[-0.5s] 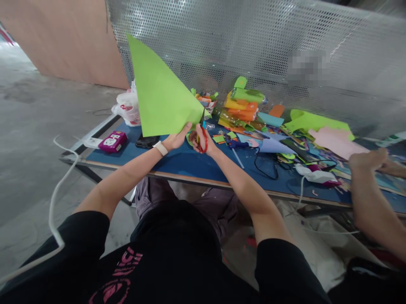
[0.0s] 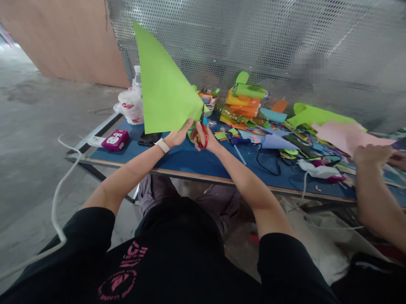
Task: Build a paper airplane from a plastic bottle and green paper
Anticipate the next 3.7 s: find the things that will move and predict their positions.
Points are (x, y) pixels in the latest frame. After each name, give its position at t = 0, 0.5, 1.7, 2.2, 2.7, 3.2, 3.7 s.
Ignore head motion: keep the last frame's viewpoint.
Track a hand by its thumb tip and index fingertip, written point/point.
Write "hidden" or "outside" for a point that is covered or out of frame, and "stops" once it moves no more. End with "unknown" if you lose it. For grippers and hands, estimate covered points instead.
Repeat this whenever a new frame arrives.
large green paper sheet: (164, 89) (162, 90) (165, 98) (165, 95) (166, 91) (173, 91) (176, 105)

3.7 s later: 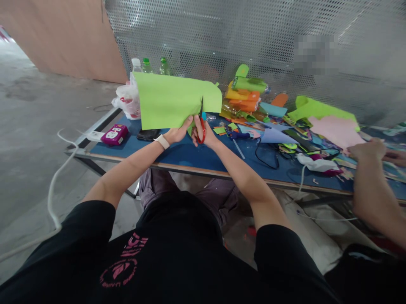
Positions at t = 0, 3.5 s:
large green paper sheet: (174, 99) (227, 116)
left hand: (193, 114)/(199, 116) (195, 128)/(199, 105)

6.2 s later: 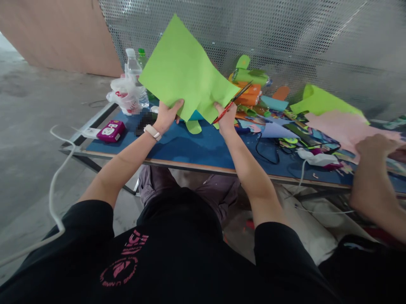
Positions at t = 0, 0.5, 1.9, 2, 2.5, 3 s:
large green paper sheet: (184, 74) (169, 58) (193, 74) (192, 77) stops
red-handled scissors: (231, 104) (210, 119) (208, 114) stops
left hand: (183, 90)/(177, 102) (169, 86)/(172, 100) (192, 97)/(184, 116) (193, 97)/(184, 118) (196, 108)/(187, 128) (197, 108)/(185, 129)
right hand: (215, 94)/(214, 98) (201, 99)/(197, 128) (200, 96)/(198, 121) (199, 96)/(195, 121) (197, 95)/(186, 118) (202, 97)/(188, 117)

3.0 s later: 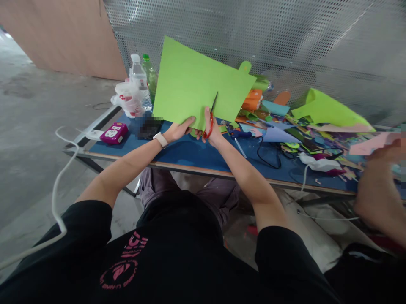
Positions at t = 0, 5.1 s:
large green paper sheet: (197, 84) (177, 68)
red-handled scissors: (211, 117) (218, 127)
left hand: (198, 112)/(186, 132) (165, 91)/(168, 95)
right hand: (204, 101)/(189, 121) (202, 124)/(219, 136)

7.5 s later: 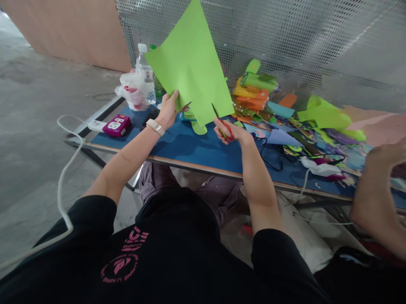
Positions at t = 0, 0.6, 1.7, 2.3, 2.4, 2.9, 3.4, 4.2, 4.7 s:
large green paper sheet: (190, 64) (192, 64) (192, 64) (193, 67) (194, 68) stops
left hand: (177, 83)/(177, 89) (177, 87)/(178, 89) (176, 87)/(175, 87) (176, 84)/(175, 87) (176, 84)/(176, 87) (178, 90)/(177, 87) (179, 89)/(178, 88) (179, 91)/(179, 90) (176, 85)/(179, 89)
right hand: (209, 116)/(223, 136) (210, 115)/(220, 137) (210, 114)/(220, 137) (212, 112)/(217, 137) (212, 112)/(217, 137) (206, 115)/(220, 134) (209, 114)/(219, 135) (209, 113)/(216, 136) (203, 116)/(215, 134)

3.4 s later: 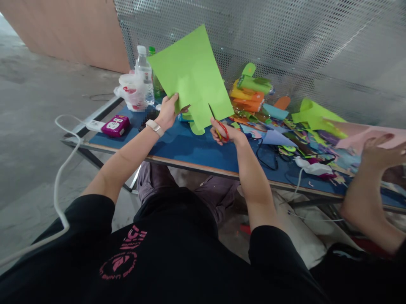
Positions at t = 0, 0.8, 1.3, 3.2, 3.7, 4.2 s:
left hand: (177, 90)/(177, 89) (178, 92)/(177, 91) (175, 86)/(177, 90) (194, 107)/(188, 99) stops

